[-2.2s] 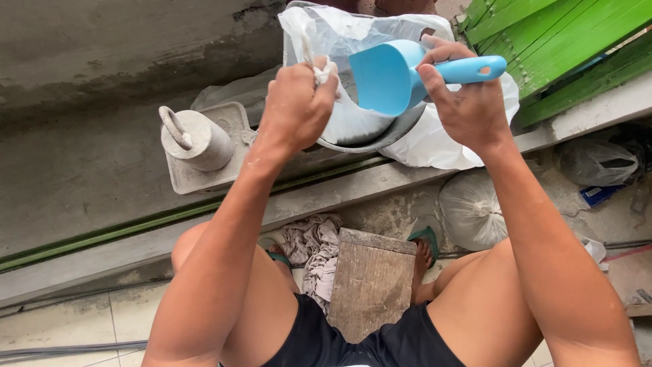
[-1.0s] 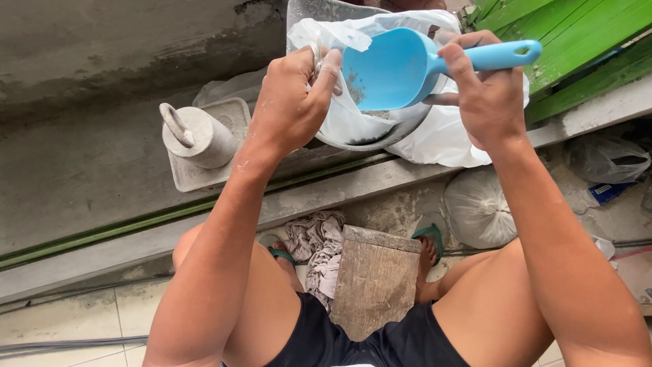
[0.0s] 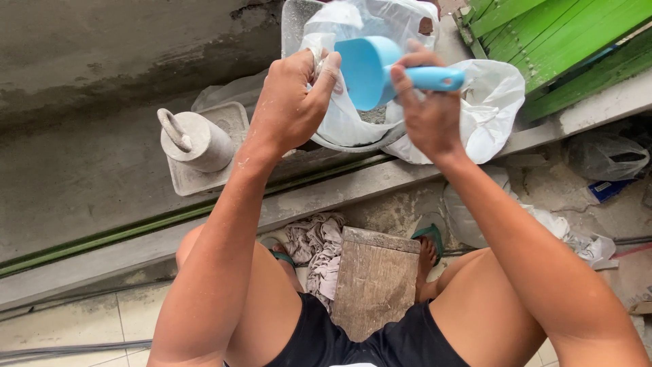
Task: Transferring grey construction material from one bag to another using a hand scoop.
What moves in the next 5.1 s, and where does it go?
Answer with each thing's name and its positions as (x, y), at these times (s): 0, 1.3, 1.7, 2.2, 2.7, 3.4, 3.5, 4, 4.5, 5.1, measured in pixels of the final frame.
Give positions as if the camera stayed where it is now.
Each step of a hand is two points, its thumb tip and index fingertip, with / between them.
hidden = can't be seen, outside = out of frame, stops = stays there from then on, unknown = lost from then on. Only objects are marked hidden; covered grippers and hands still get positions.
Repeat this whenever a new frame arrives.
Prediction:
blue plastic hand scoop: (379, 73) (610, 72) (615, 100) (539, 97) (635, 55) (435, 72) (407, 83) (394, 87) (371, 72) (379, 89)
large translucent white plastic bag: (362, 66) (371, 75) (371, 75) (371, 75) (371, 75) (349, 90) (357, 82) (353, 80) (360, 81) (359, 67)
small white plastic bag: (471, 110) (471, 110) (467, 112) (471, 115) (487, 110) (477, 104) stops
left hand: (337, 55)/(336, 97) (497, 112)/(512, 85) (484, 127)/(469, 111) (456, 89)/(459, 93) (492, 134)/(487, 93) (334, 53)/(306, 74) (319, 64)/(298, 87) (308, 68)/(317, 48) (311, 74)/(323, 39) (324, 62)/(323, 18)
right hand: (396, 69)/(393, 69) outside outside (561, 96)/(559, 94) outside (483, 86)/(479, 34) (414, 97)/(429, 47) (399, 92)/(398, 92) (371, 102)/(371, 99) (411, 81)/(404, 86)

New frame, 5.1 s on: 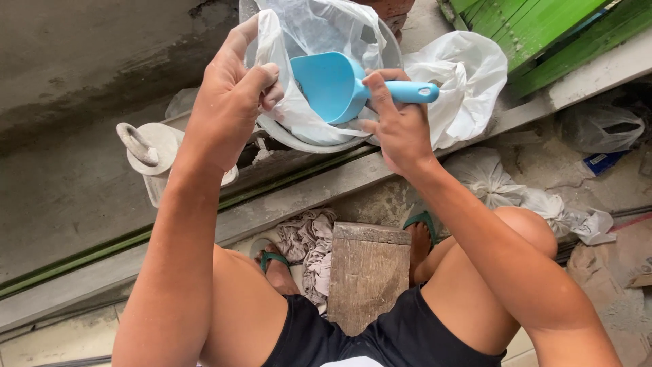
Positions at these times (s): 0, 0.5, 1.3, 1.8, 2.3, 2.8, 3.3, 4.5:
blue plastic hand scoop: (341, 88) (372, 45) (613, 48) (544, 67) (570, 36) (432, 58) (351, 97) (518, 78)
large translucent white plastic bag: (316, 66) (310, 85) (330, 74) (330, 74) (330, 74) (330, 74) (307, 74) (303, 70)
small white plastic bag: (453, 87) (453, 87) (453, 87) (462, 96) (474, 100) (458, 126) (458, 126) (470, 96)
left hand: (271, 68)/(268, 17) (255, 50)/(246, 9) (455, 133)/(459, 72) (456, 105)/(445, 107) (463, 107)/(441, 88) (278, 62)/(237, 29) (257, 71)/(236, 62) (405, 114)/(407, 117)
right hand: (373, 77)/(369, 82) (455, 50)/(430, 49) outside (560, 72)/(554, 71) (609, 50)/(646, 5) (483, 97)/(493, 36) (365, 105)/(360, 70) (561, 55)/(561, 35)

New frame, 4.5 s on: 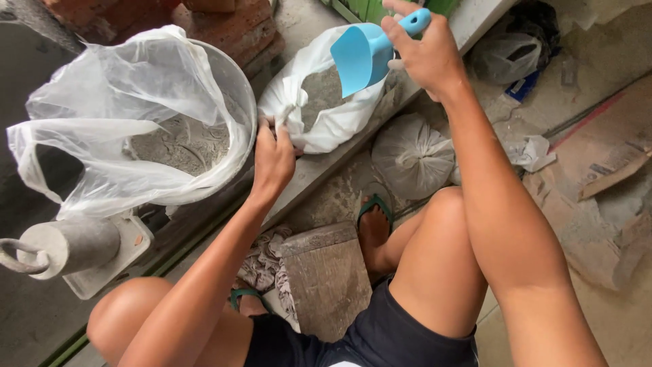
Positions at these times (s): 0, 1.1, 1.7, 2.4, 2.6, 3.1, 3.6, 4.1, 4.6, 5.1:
blue plastic hand scoop: (365, 56) (354, 98) (333, 97) (345, 97) (357, 96) (396, 78) (337, 78) (182, 142) (167, 117) (330, 13)
large translucent white plastic bag: (148, 127) (148, 127) (148, 127) (148, 127) (148, 127) (148, 127) (148, 127) (148, 137) (161, 132) (144, 129)
small white plastic bag: (321, 92) (315, 94) (291, 80) (287, 82) (286, 91) (285, 133) stops
left hand: (281, 125)/(288, 125) (286, 139)/(288, 136) (286, 118)/(294, 122) (307, 129)/(288, 113) (311, 140)/(285, 111) (299, 126)/(303, 110) (119, 146)/(17, 115) (48, 134)/(52, 110) (28, 125)/(29, 109) (303, 162)/(291, 139)
right hand: (387, 24)/(386, 3) (369, 101)/(377, 95) (346, 108)/(352, 104) (370, 114)/(375, 107) (389, 115)/(395, 107) (437, 115)/(440, 98) (416, 132)/(399, 93) (243, 165)/(230, 130) (235, 159)/(214, 124) (389, 56)/(376, 58)

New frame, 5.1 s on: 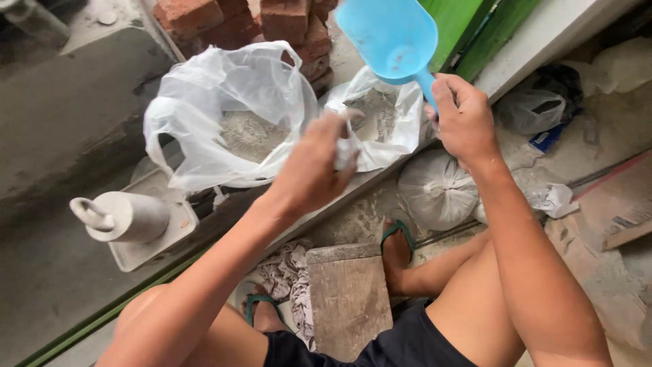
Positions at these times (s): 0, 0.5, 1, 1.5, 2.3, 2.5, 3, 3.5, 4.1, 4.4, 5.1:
blue plastic hand scoop: (393, 43) (395, 107) (381, 121) (378, 121) (419, 105) (446, 96) (415, 67) (289, 114) (241, 124) (246, 126) (248, 159)
large translucent white plastic bag: (232, 117) (232, 117) (232, 117) (232, 117) (232, 117) (232, 117) (232, 117) (232, 117) (222, 124) (226, 120) (259, 114)
small white plastic bag: (377, 120) (370, 109) (366, 105) (366, 100) (365, 116) stops
left hand: (359, 155)/(353, 133) (347, 164)/(348, 161) (357, 160)/(361, 157) (357, 156)/(358, 158) (376, 108)/(365, 107) (379, 62)/(373, 44) (271, 64)/(294, 42) (175, 141)/(125, 108) (144, 150)/(165, 164) (165, 141)/(177, 159) (237, 92)/(275, 39)
right hand: (439, 80)/(426, 82) (403, 131)/(406, 119) (396, 132)/(407, 138) (389, 131)/(400, 138) (456, 119)/(458, 138) (486, 117)/(483, 138) (494, 98)/(472, 116) (346, 133)/(347, 135) (277, 150)/(272, 140) (259, 145)/(252, 120) (254, 192)/(239, 185)

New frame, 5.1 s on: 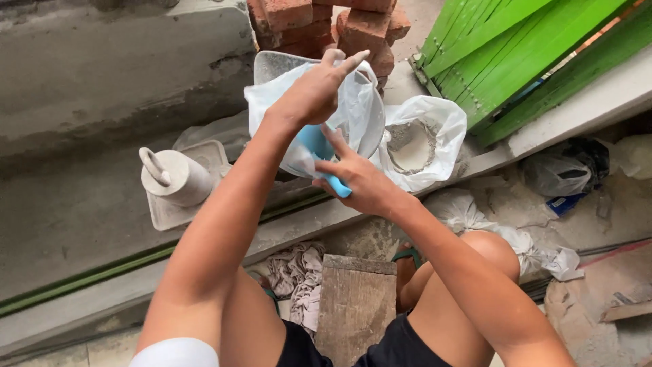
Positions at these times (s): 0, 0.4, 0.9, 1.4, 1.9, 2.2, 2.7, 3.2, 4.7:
blue plastic hand scoop: (320, 151) (332, 136) (334, 115) (319, 118) (346, 104) (434, 79) (452, 145) (431, 149) (455, 157)
large translucent white plastic bag: (331, 114) (333, 111) (312, 111) (309, 112) (310, 118) (309, 112) stops
left hand: (319, 89)/(368, 53) (360, 42)/(361, 42) (302, 121)/(231, 75) (243, 92)/(245, 125) (255, 49)/(245, 62) (417, 147)/(404, 144) (395, 192)/(386, 157) (388, 208)/(381, 172) (419, 164)/(414, 130)
right hand: (316, 182)/(305, 173) (342, 172)/(318, 161) (358, 148)/(349, 114) (341, 161)/(324, 146) (395, 120)/(386, 92) (537, 101)/(494, 66) (461, 144)/(464, 124) (452, 172)/(450, 167) (489, 188)/(475, 182)

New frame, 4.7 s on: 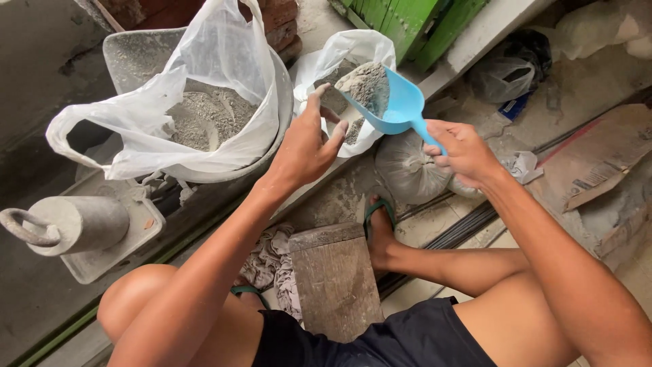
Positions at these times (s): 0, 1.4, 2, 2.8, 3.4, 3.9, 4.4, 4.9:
blue plastic hand scoop: (387, 100) (240, 109) (194, 107) (250, 53) (324, 5) (383, 23) (381, 89) (365, 73)
large translucent white plastic bag: (188, 110) (195, 109) (195, 100) (189, 120) (193, 97) (202, 88) (198, 102) (197, 86)
left hand: (343, 125)/(328, 85) (144, 128)/(142, 127) (100, 84)/(99, 67) (108, 21)/(135, 65) (291, 65)/(257, 66) (286, 52)/(261, 31) (292, 39)/(278, 44) (289, 89)/(272, 72)
right hand: (429, 125)/(415, 121) (311, 137)/(300, 106) (248, 150)/(227, 90) (314, 97)/(318, 54) (373, 54)/(373, 27) (426, 72)/(426, 55) (400, 108)/(412, 104) (374, 98)/(382, 104)

